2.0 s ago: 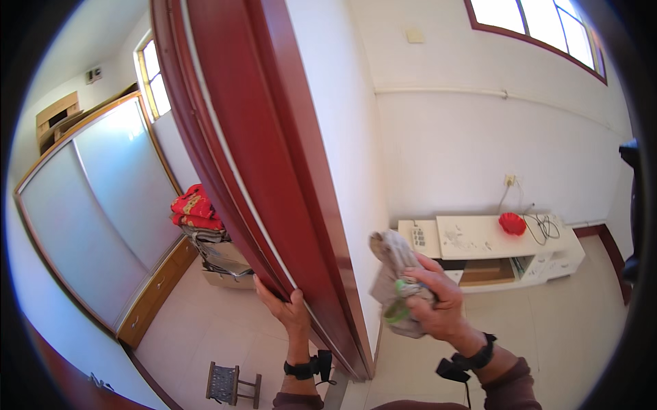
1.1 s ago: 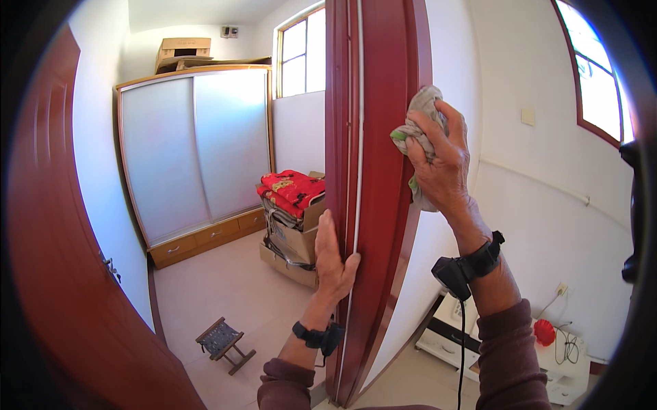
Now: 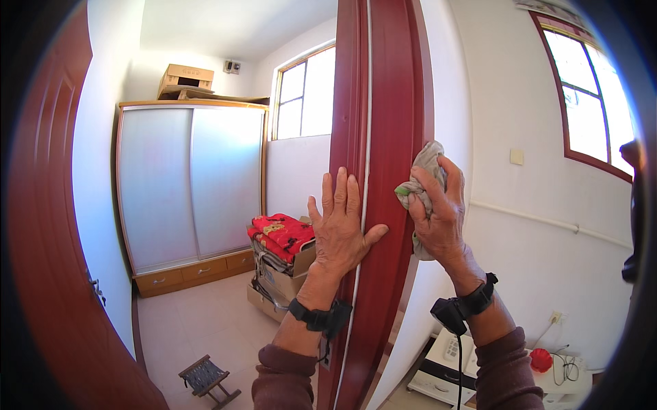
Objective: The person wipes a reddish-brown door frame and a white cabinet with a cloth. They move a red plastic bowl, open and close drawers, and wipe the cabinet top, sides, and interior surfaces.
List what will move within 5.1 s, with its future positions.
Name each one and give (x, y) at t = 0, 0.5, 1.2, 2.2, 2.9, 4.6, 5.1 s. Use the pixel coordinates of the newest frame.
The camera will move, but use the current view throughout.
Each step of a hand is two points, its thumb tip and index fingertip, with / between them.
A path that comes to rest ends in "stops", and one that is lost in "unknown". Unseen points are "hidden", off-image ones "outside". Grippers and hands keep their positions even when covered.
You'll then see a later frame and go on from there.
grey cloth with green trim: (423, 184) (421, 183) (419, 178) (422, 174) (386, 344) outside outside
left hand: (388, 226)/(350, 179) (396, 158)/(348, 119) (396, 114)/(348, 85) (388, 206)/(345, 157) (347, 313)/(315, 289) (282, 352)/(272, 331) (270, 392)/(262, 378)
right hand: (412, 195)/(416, 170) (410, 199)/(413, 170) (407, 202)/(411, 173) (409, 195)/(414, 167) (374, 359)/(374, 348) outside outside

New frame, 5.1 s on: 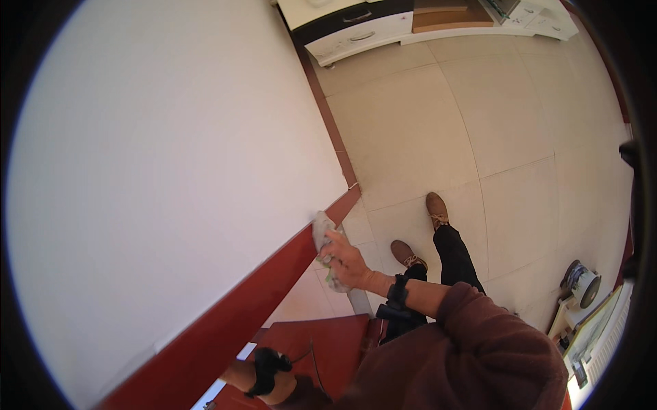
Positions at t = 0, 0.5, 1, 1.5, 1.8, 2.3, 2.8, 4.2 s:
grey cloth with green trim: (326, 244) (355, 233) (359, 200) (368, 213) (364, 230) (440, 164) (399, 156) (379, 180)
left hand: (245, 326)/(225, 323) (314, 283)/(306, 281) (320, 272)/(315, 272) (323, 276)/(319, 276) (327, 275)/(323, 273) (326, 297)/(322, 293) (386, 231)/(376, 215) (369, 188)/(368, 183)
right hand: (330, 260)/(322, 254) (353, 218)/(351, 214) (353, 181)/(351, 180) (362, 200)/(359, 198) (360, 218)/(357, 214) (443, 148)/(435, 141) (394, 142)/(372, 137) outside

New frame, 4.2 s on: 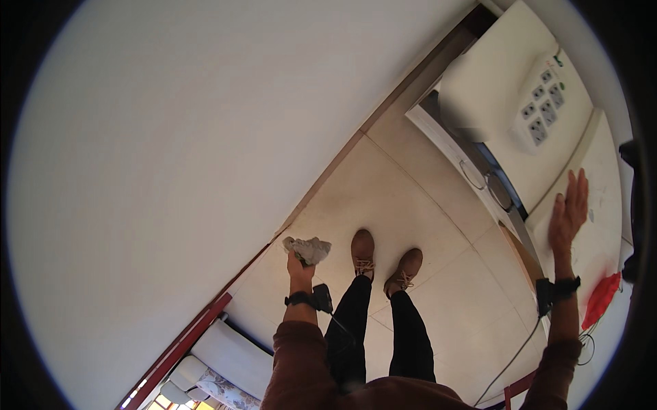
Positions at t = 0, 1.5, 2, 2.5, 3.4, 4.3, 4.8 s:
grey cloth with green trim: (307, 249) (465, 64) (448, 83) (474, 46) (458, 42) (426, 98) (496, 216)
left hand: (292, 247)/(298, 238) (456, 90)/(469, 60) (458, 110)/(470, 78) (485, 66)/(492, 37) (474, 63)/(477, 29) (443, 138)/(461, 107) (526, 200)/(528, 168)
right hand: (561, 195)/(571, 172) (543, 201)/(559, 176) (538, 201)/(555, 177) (535, 204)/(551, 179) (530, 201)/(543, 182) (532, 203)/(547, 181) (533, 200)/(549, 177)

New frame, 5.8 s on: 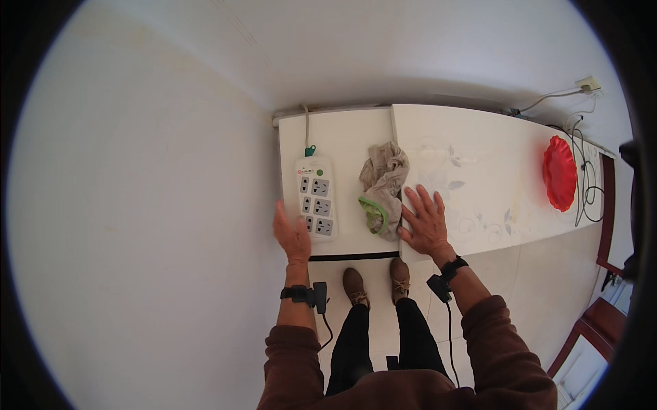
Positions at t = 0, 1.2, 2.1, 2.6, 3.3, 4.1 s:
grey cloth with green trim: (383, 189) (371, 195) (330, 214) (341, 204) (388, 101) (454, 122)
left hand: (304, 218)/(278, 202) (301, 222)/(290, 207) (303, 220)/(292, 206) (299, 221)/(291, 206) (294, 225)/(288, 209) (294, 226)/(287, 211)

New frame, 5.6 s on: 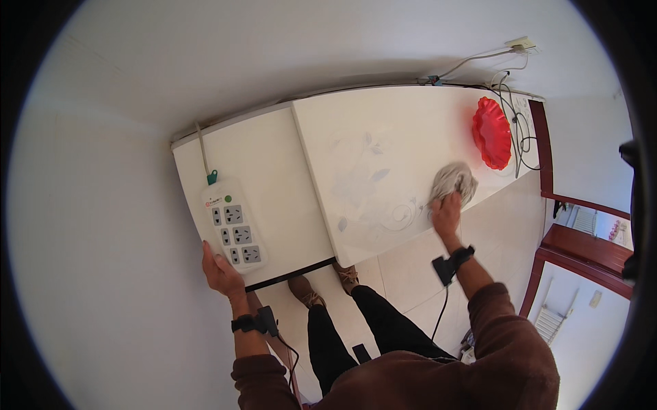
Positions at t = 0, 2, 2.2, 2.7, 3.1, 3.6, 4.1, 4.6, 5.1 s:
grey cloth with green trim: (453, 186) (398, 183) (401, 177) (448, 219) (372, 235) (383, 233) (453, 201) (374, 209) (305, 245)
left hand: (216, 257)/(205, 243) (327, 177)/(312, 154) (318, 178)/(306, 155) (308, 172)/(293, 150) (330, 150)/(314, 127) (395, 145)/(393, 119) (407, 149)/(398, 120) stops
right hand: (435, 202)/(448, 189) (372, 213)/(376, 197) (394, 206)/(397, 190) (453, 213)/(448, 212) (374, 233)/(361, 233) (387, 231)/(378, 228) (455, 198)/(451, 192) (364, 214)/(364, 210) (300, 247)/(294, 244)

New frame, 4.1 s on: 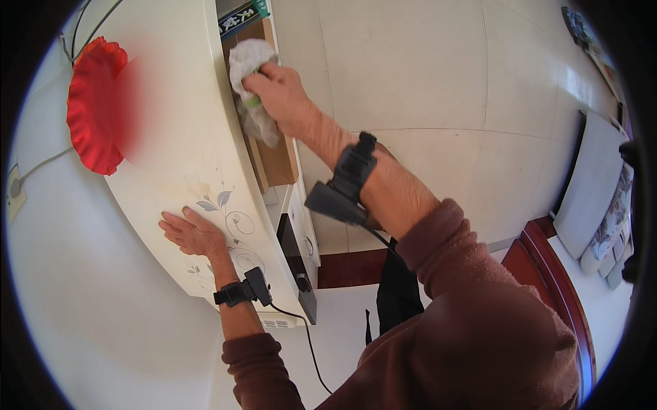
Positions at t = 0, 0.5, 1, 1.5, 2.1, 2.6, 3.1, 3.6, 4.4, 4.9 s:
grey cloth with green trim: (253, 82) (275, 187) (308, 247) (297, 203) (309, 238) (317, 231) (311, 161) (290, 92) (201, 83) (199, 131)
left hand: (185, 208)/(163, 214) (184, 209)/(163, 215) (185, 208)/(163, 214) (188, 203)/(164, 211) (188, 204)/(164, 211) (183, 211)/(163, 215) (184, 215)/(163, 218) (193, 214)/(169, 217) (210, 199)/(180, 207) (219, 197)/(187, 204)
right hand: (241, 91)/(235, 89) (273, 219)/(270, 212) (304, 259)/(302, 258) (292, 215)/(290, 217) (310, 245)/(304, 235) (312, 229)/(311, 221) (309, 171)/(305, 158) (294, 101)/(287, 90) (229, 109)/(200, 106) (227, 161)/(209, 161)

